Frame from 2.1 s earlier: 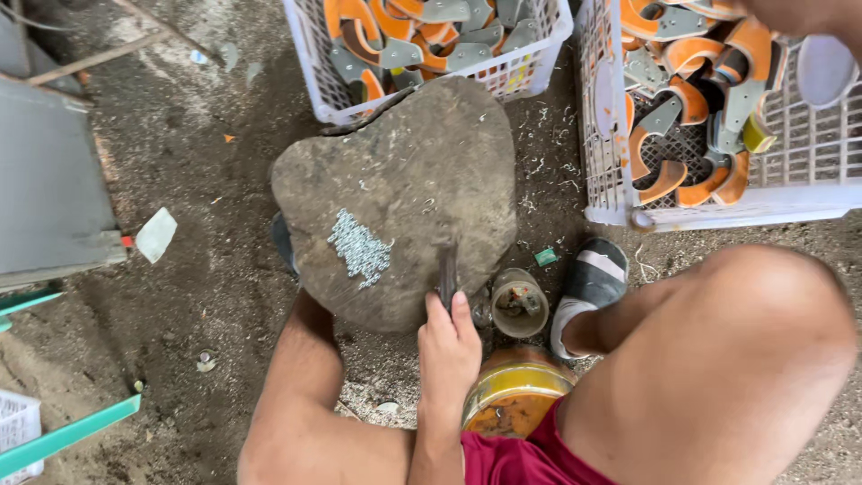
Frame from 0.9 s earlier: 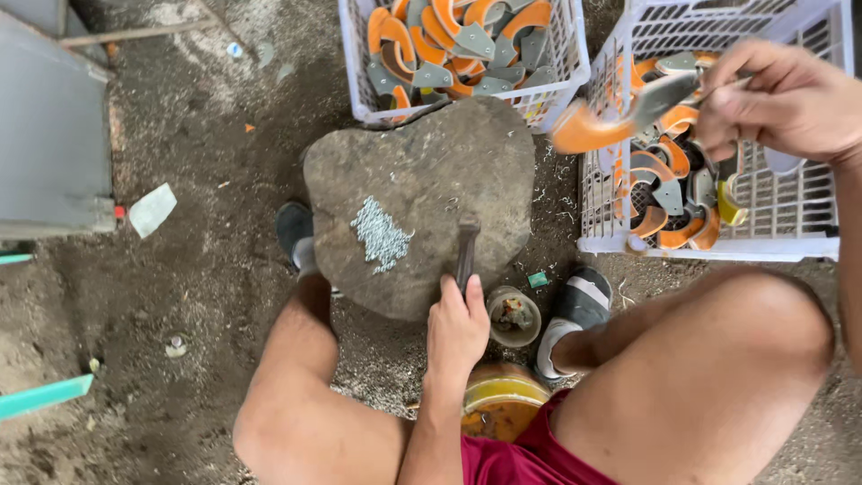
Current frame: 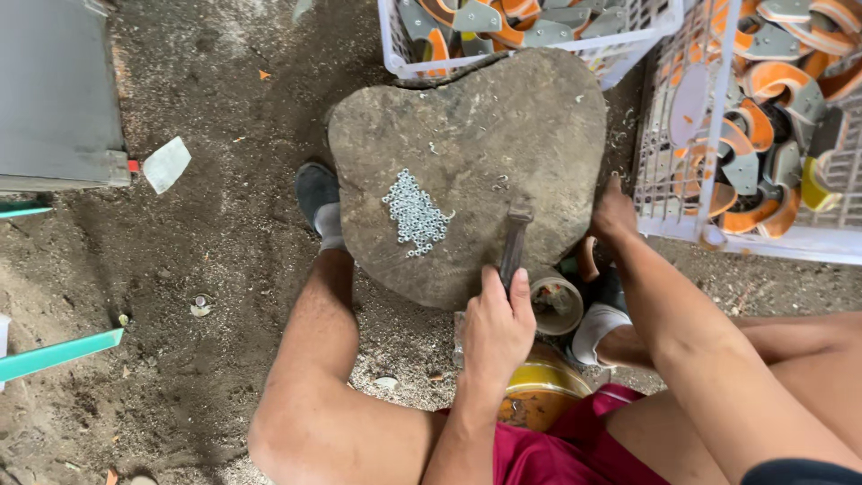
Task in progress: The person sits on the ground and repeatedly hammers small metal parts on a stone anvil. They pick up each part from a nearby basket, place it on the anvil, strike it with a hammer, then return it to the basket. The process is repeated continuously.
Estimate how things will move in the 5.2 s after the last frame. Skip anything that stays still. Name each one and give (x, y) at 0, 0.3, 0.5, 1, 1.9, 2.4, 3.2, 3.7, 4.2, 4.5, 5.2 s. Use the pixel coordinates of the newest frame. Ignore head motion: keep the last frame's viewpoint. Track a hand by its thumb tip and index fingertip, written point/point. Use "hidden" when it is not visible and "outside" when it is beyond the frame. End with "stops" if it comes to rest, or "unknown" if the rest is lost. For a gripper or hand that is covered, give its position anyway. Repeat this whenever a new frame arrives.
hammer: (512, 251) (514, 252) (511, 265) (488, 290) (491, 283) (490, 269) (524, 251) (520, 264) (522, 255) stops
curved orange part with gray metal plate: (587, 256) (595, 257) (641, 233) (588, 292) (581, 274) (568, 246) (570, 212) (593, 210) (582, 218) (557, 219) (564, 212)
left hand: (522, 270)/(505, 277) (525, 273)/(512, 287) (550, 291)/(531, 299) (559, 332)/(536, 313) (558, 323)/(544, 299) (523, 293)/(516, 288) (527, 281)/(518, 282) (528, 280)/(511, 282) (527, 280)/(510, 280) stops
right hand: (593, 204)/(612, 186) (600, 183)/(599, 188) (653, 153)/(636, 179) (576, 272)/(573, 201) (614, 204)/(609, 200) (584, 240)/(585, 225) (573, 196)/(592, 188) (416, 204)/(411, 199) (494, 168)/(494, 155) (572, 220)/(567, 206) (579, 218)/(569, 206)

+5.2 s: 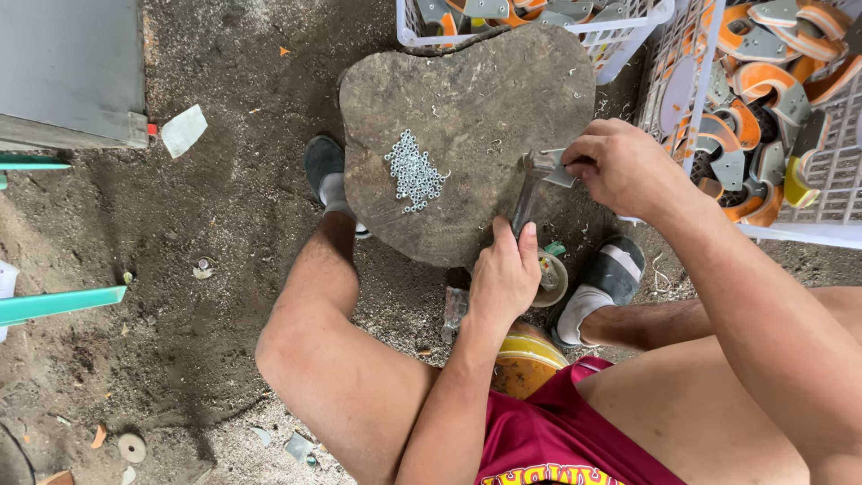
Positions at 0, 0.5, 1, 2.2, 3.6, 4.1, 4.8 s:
hammer: (523, 205) (525, 201) (521, 261) (555, 203) (505, 226) (502, 206) (500, 208)
curved orange part with gray metal plate: (566, 167) (588, 160) (593, 161) (589, 157) (590, 167) (552, 180) (547, 175)
left hand: (530, 227)/(512, 227) (530, 226)/(515, 230) (556, 247)/(544, 231) (561, 224)/(536, 223) (515, 225)/(500, 238) stops
right hand: (579, 172)/(571, 162) (597, 171)/(600, 148) (595, 168)/(604, 150) (597, 169)/(603, 149) (437, 178)/(455, 168) (464, 129)/(463, 121) (555, 175)/(548, 163)

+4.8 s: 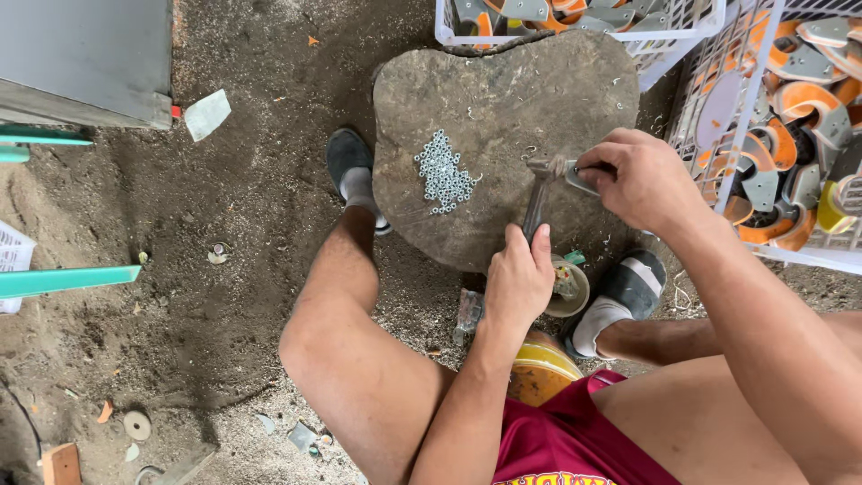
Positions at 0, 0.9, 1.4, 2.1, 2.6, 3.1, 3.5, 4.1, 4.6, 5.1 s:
hammer: (535, 207) (579, 198) (508, 188) (566, 225) (584, 210) (576, 205) (506, 310) (533, 213) (540, 205) (530, 212)
curved orange part with gray metal plate: (585, 176) (613, 174) (606, 175) (602, 170) (606, 167) (606, 171) (603, 172) (627, 179) (608, 88) (590, 2)
curved orange part with gray metal plate: (754, 160) (754, 160) (754, 160) (754, 160) (754, 160) (754, 160) (754, 160) (754, 160) (754, 160) (735, 166)
left hand: (545, 227)/(528, 240) (576, 246)/(560, 244) (527, 230)/(521, 255) (584, 254)/(570, 245) (593, 245)/(575, 234) (580, 244)/(562, 246) (580, 268)/(567, 264) (547, 247)/(545, 262) (553, 237)/(532, 238) (546, 238)/(519, 236)
right hand: (594, 176)/(586, 164) (608, 200)/(616, 158) (613, 201)/(622, 157) (614, 197)/(621, 154) (615, 196)/(622, 154) (612, 200)/(620, 156) (612, 197)/(620, 154) (665, 184)/(640, 140) (800, 97)/(798, 113) (747, 125)/(724, 151)

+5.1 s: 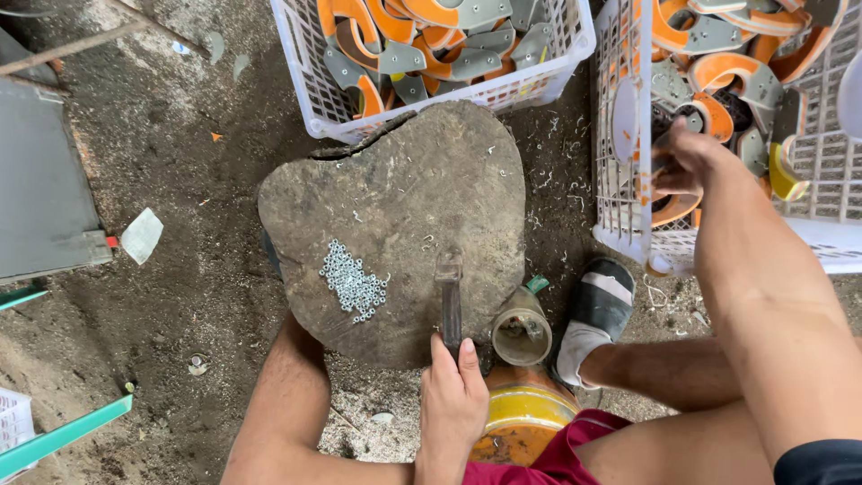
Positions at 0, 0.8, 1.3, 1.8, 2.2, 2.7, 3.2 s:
hammer: (450, 307) (463, 328) stops
curved orange part with gray metal plate: (669, 164) (538, 291) (518, 316) (537, 300) (495, 320) (483, 314) (485, 313)
left hand: (468, 337)/(448, 330) (474, 371)/(470, 375) (467, 368)/(460, 366) stops
right hand: (667, 125)/(654, 152) (552, 269)/(550, 246) (529, 286)/(527, 251) (504, 266)/(497, 258) (473, 223)/(475, 206) (376, 284)/(373, 275) (521, 282)/(514, 269)

